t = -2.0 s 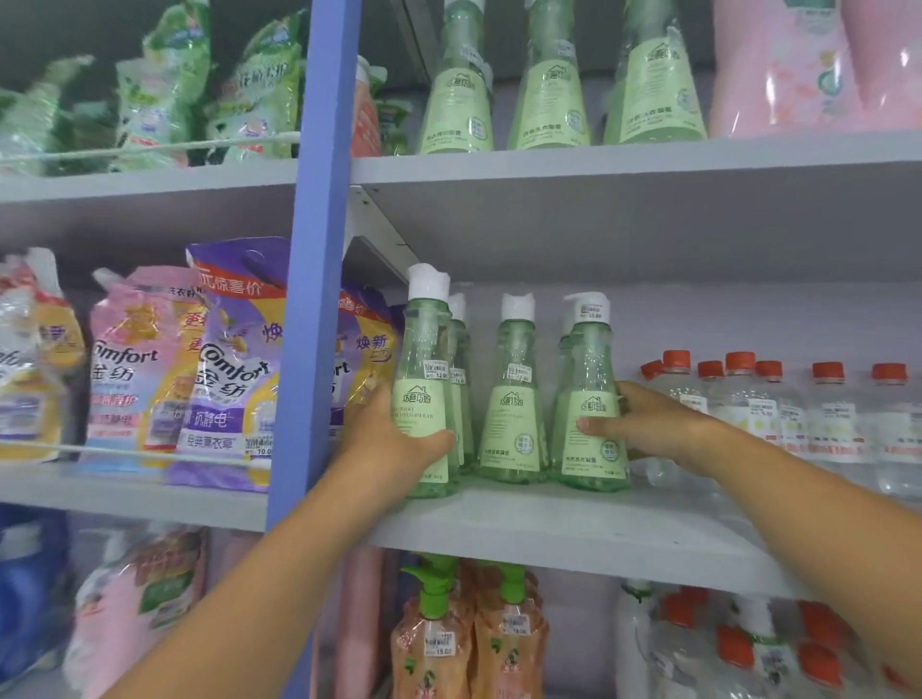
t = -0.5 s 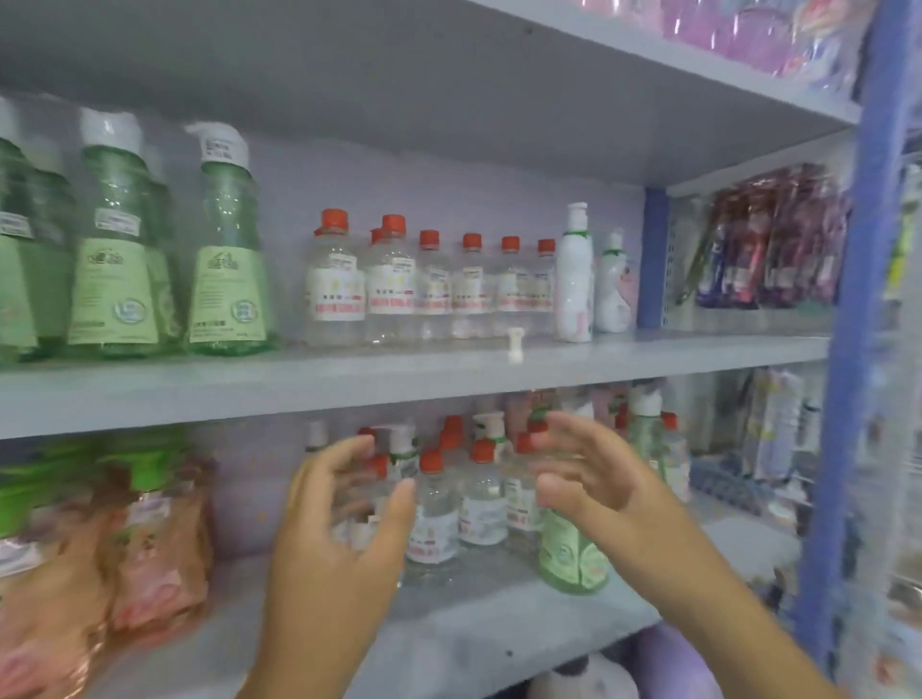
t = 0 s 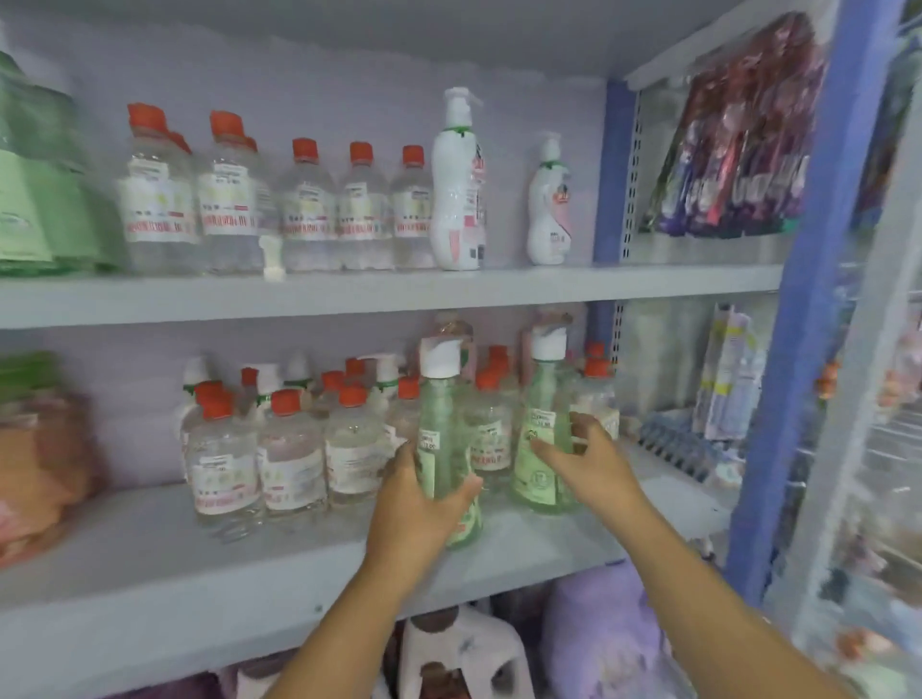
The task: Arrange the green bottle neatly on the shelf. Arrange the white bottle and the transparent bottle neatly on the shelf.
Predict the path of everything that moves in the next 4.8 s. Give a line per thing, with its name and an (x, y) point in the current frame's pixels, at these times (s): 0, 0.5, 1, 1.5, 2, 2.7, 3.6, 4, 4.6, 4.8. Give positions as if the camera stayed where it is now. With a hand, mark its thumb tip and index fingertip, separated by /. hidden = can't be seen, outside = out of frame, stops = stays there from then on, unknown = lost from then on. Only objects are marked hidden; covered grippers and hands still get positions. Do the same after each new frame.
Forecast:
green bottle with white cap: (447, 447) (438, 462) (129, 541) outside outside outside outside stops
green bottle with white cap: (545, 425) (532, 445) (374, 502) outside outside outside outside outside outside outside
left hand: (481, 479)/(446, 445) (483, 517)/(435, 465) (245, 661)/(146, 531) outside outside outside outside outside outside (58, 161)/(33, 136)
right hand: (532, 440)/(553, 420) (515, 488)/(528, 451) (342, 595)/(348, 508) outside outside outside outside outside outside/(74, 113) (302, 148)/(321, 145)

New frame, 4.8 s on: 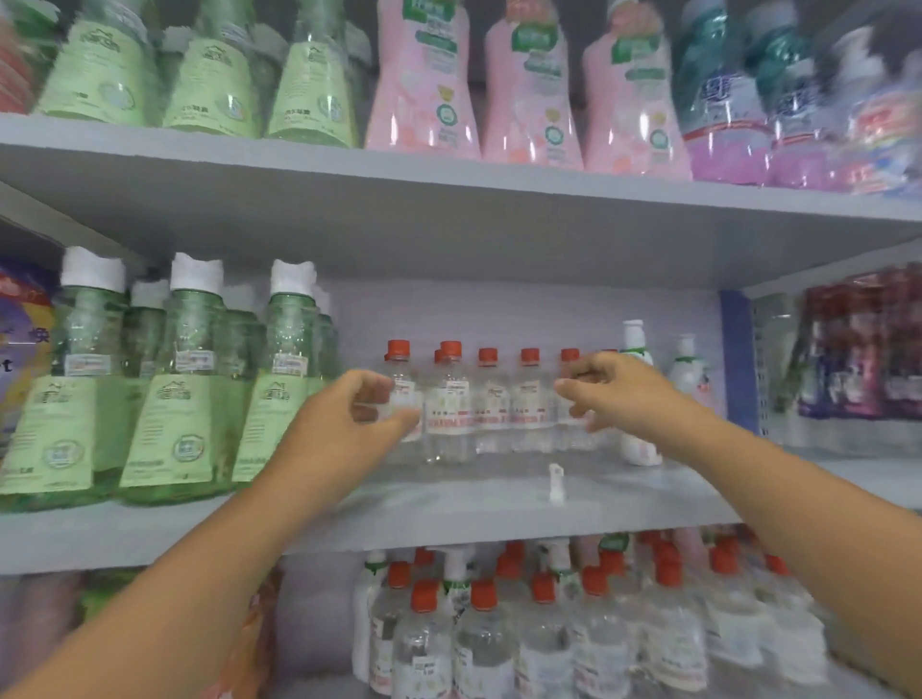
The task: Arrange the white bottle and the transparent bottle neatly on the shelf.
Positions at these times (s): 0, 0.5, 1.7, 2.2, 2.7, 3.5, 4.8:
white pump bottle: (638, 392) (638, 397) (579, 394) (511, 527) outside outside (203, 691)
white pump bottle: (690, 378) (690, 378) (686, 391) (663, 497) outside (340, 642) (320, 620)
clear bottle with red cap: hidden hidden hidden hidden hidden (639, 635) (695, 623)
left hand: (418, 411)/(396, 391) (424, 413)/(379, 389) (620, 393)/(603, 382) unknown
right hand: (556, 384)/(559, 377) (635, 416)/(646, 400) (678, 399)/(694, 398) unknown

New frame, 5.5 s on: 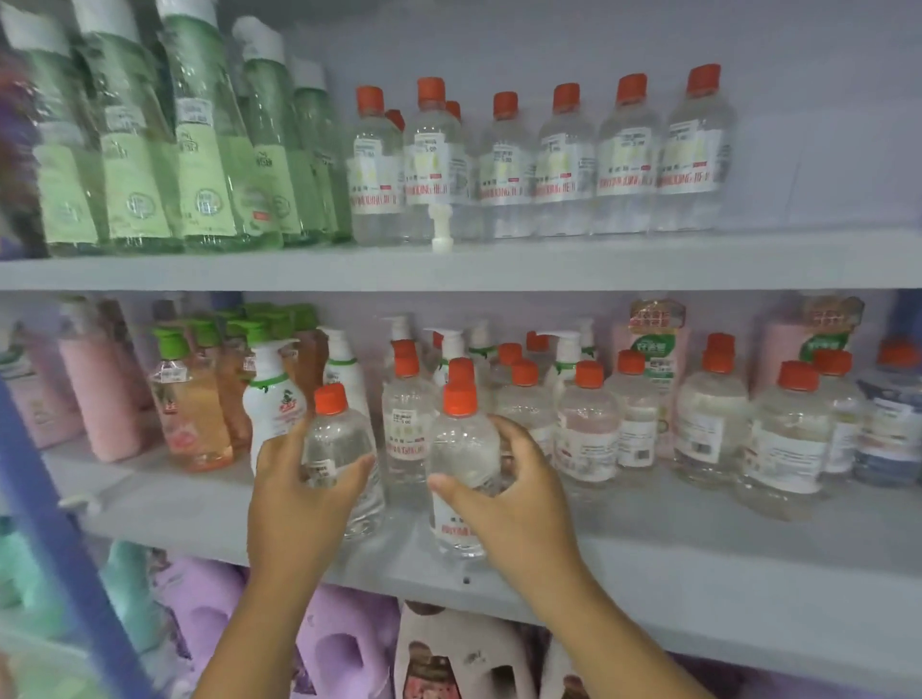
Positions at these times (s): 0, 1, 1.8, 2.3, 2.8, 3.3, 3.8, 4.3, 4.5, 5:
clear bottle with red cap: (462, 468) (413, 450) stops
clear bottle with red cap: (710, 411) (710, 411) (566, 499) (311, 473) (328, 468) (349, 462) (374, 456) stops
clear bottle with red cap: (788, 440) (788, 440) (742, 494) (471, 469) (474, 452) stops
clear bottle with red cap: (840, 415) (840, 415) (840, 415) (840, 415) (840, 415) (827, 407) (602, 481) (561, 459) stops
bluish clear bottle with red cap: (892, 415) (892, 415) (892, 415) (892, 415) (892, 415) (886, 394) (878, 403) (902, 409) stops
clear bottle with red cap: (632, 414) (632, 414) (632, 414) (632, 414) (632, 414) (632, 414) (632, 414) (634, 412) (658, 426) (847, 437)
pink pump bottle: (653, 360) (653, 360) (653, 360) (653, 360) (653, 360) (653, 360) (653, 360) (653, 360) (653, 360) (653, 379)
left hand: (368, 453)/(316, 404) (714, 432)/(691, 388) (661, 444)/(659, 423) (329, 418)/(303, 395) (631, 448)/(611, 430) (886, 436)/(802, 384) (655, 506)/(581, 422) (584, 495)/(539, 408) (603, 484)/(567, 409) (702, 336)/(612, 314)
right hand: (431, 476)/(483, 408) (786, 425)/(834, 401) (723, 515)/(726, 436) (435, 483)/(480, 409) (760, 426)/(769, 413) (848, 412)/(891, 398) (827, 414)/(888, 413) (617, 410)/(634, 361) (647, 422)/(656, 378) (808, 436)/(848, 384)

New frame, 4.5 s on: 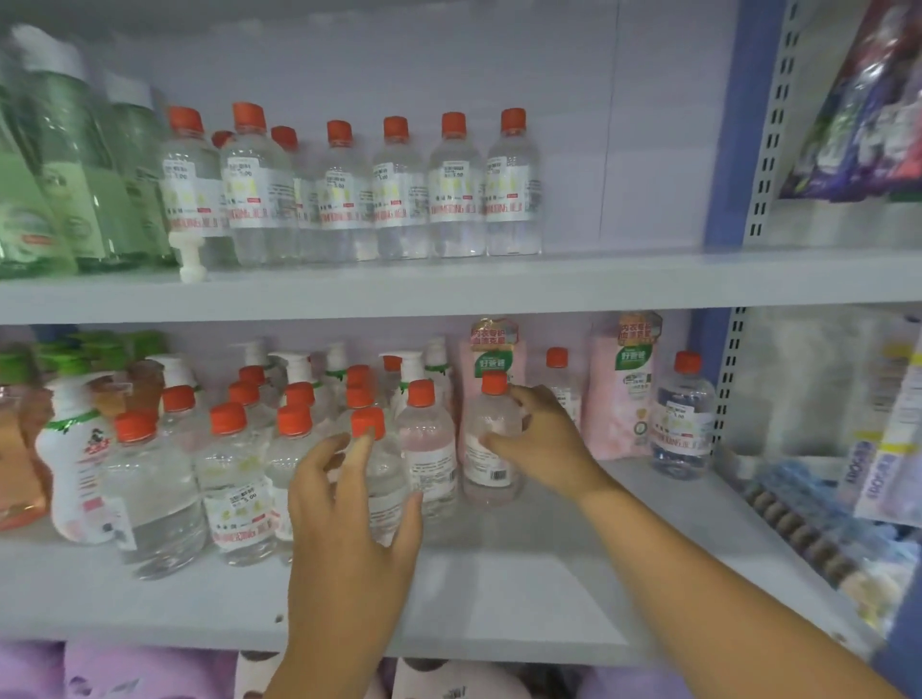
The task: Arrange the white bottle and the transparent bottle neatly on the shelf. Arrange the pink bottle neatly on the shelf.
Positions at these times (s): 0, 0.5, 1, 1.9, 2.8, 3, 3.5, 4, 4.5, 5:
clear bottle with red cap: (491, 440) (638, 439) (609, 433) (644, 427) (588, 417) (588, 417) (588, 417) hidden hidden hidden
pink pump bottle: (493, 360) (502, 394) (513, 425) (553, 473) (538, 459) (534, 467) (506, 511) outside hidden hidden
pink pump bottle: (622, 386) (622, 386) (622, 386) (622, 386) (664, 406) (702, 461) (683, 536) outside hidden outside
left hand: (416, 504)/(376, 431) (535, 352)/(462, 334) (549, 405)/(480, 344) (588, 494)/(525, 416) (568, 472)/(509, 403) (563, 480)/(522, 428) (532, 543)/(503, 492) outside unknown
right hand: (484, 437)/(497, 394) (617, 440)/(650, 391) (587, 460)/(607, 426) (615, 453)/(630, 428) (621, 419)/(667, 389) (656, 476)/(706, 443) (646, 540)/(680, 513) outside unknown

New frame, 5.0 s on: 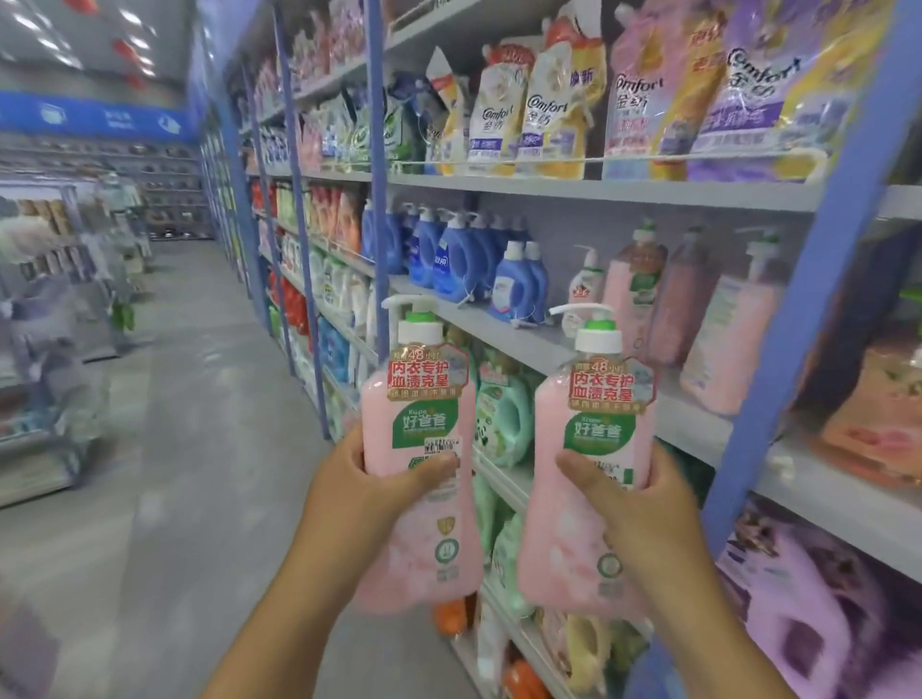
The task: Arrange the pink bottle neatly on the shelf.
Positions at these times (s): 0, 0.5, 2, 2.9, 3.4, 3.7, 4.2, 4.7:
pink pump bottle: (421, 468) (485, 308) (562, 290) stops
pink pump bottle: (588, 473) (605, 315) (600, 297) stops
pink pump bottle: (732, 331) (732, 331) (723, 330) (670, 307) (666, 304) (667, 302) (698, 315) (739, 323)
pink pump bottle: hidden (724, 282) hidden (787, 323) (785, 334) (782, 312) (769, 287) hidden
left hand: (451, 467)/(430, 436) (504, 308)/(492, 294) (598, 322)/(607, 312) (666, 311)/(655, 291) (665, 313)/(660, 295) (663, 308)/(673, 298) (702, 353)/(697, 331) (644, 323)/(663, 322)
right hand: (561, 459)/(585, 441) (585, 317)/(611, 307) (705, 319)/(756, 321) (757, 311)/(796, 328) (792, 339)/(806, 342) (735, 327)/(794, 349) (714, 317)/(764, 318) (713, 339)/(794, 341)

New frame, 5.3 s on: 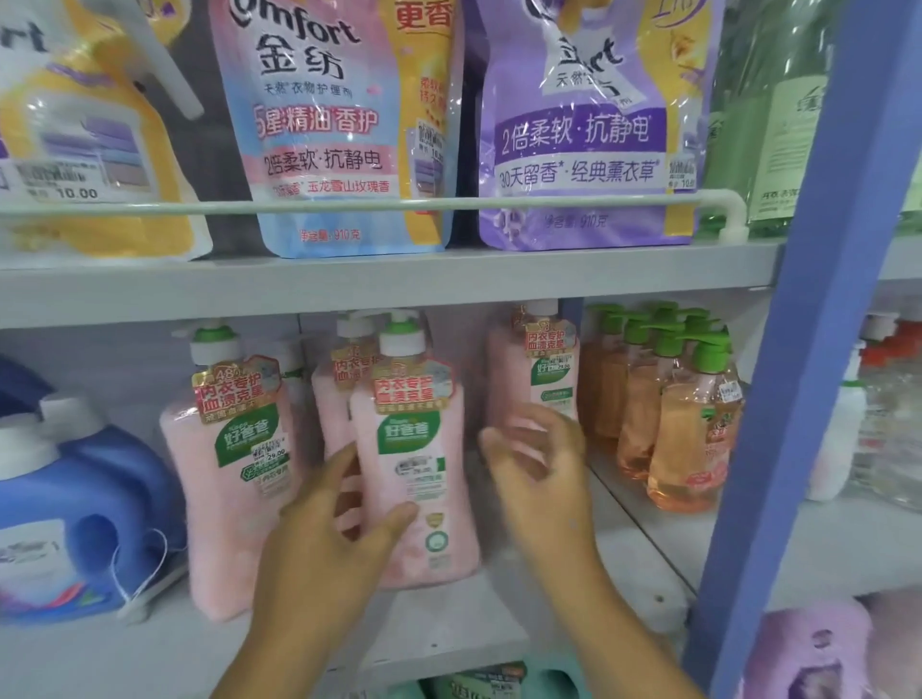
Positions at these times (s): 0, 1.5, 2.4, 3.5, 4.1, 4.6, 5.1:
pink pump bottle: (413, 461) (564, 421) (588, 391) stops
pink pump bottle: (343, 396) (417, 437) (528, 485) (540, 482) (537, 474) (532, 470) (505, 477)
pink pump bottle: (420, 401) (420, 401) (420, 401) (430, 401) (441, 399) (441, 394) (434, 385)
left hand: (417, 510)/(383, 449) (429, 471)/(383, 439) (492, 556)/(491, 507) (463, 428)/(408, 409) (439, 426)/(421, 401) (444, 408)/(424, 395) (347, 448)/(342, 417)
right hand: (485, 440)/(515, 411) (527, 445)/(606, 391) (475, 548)/(548, 402) (514, 529)/(559, 414) (511, 520)/(566, 414) (505, 523)/(565, 415) (478, 511)/(542, 413)

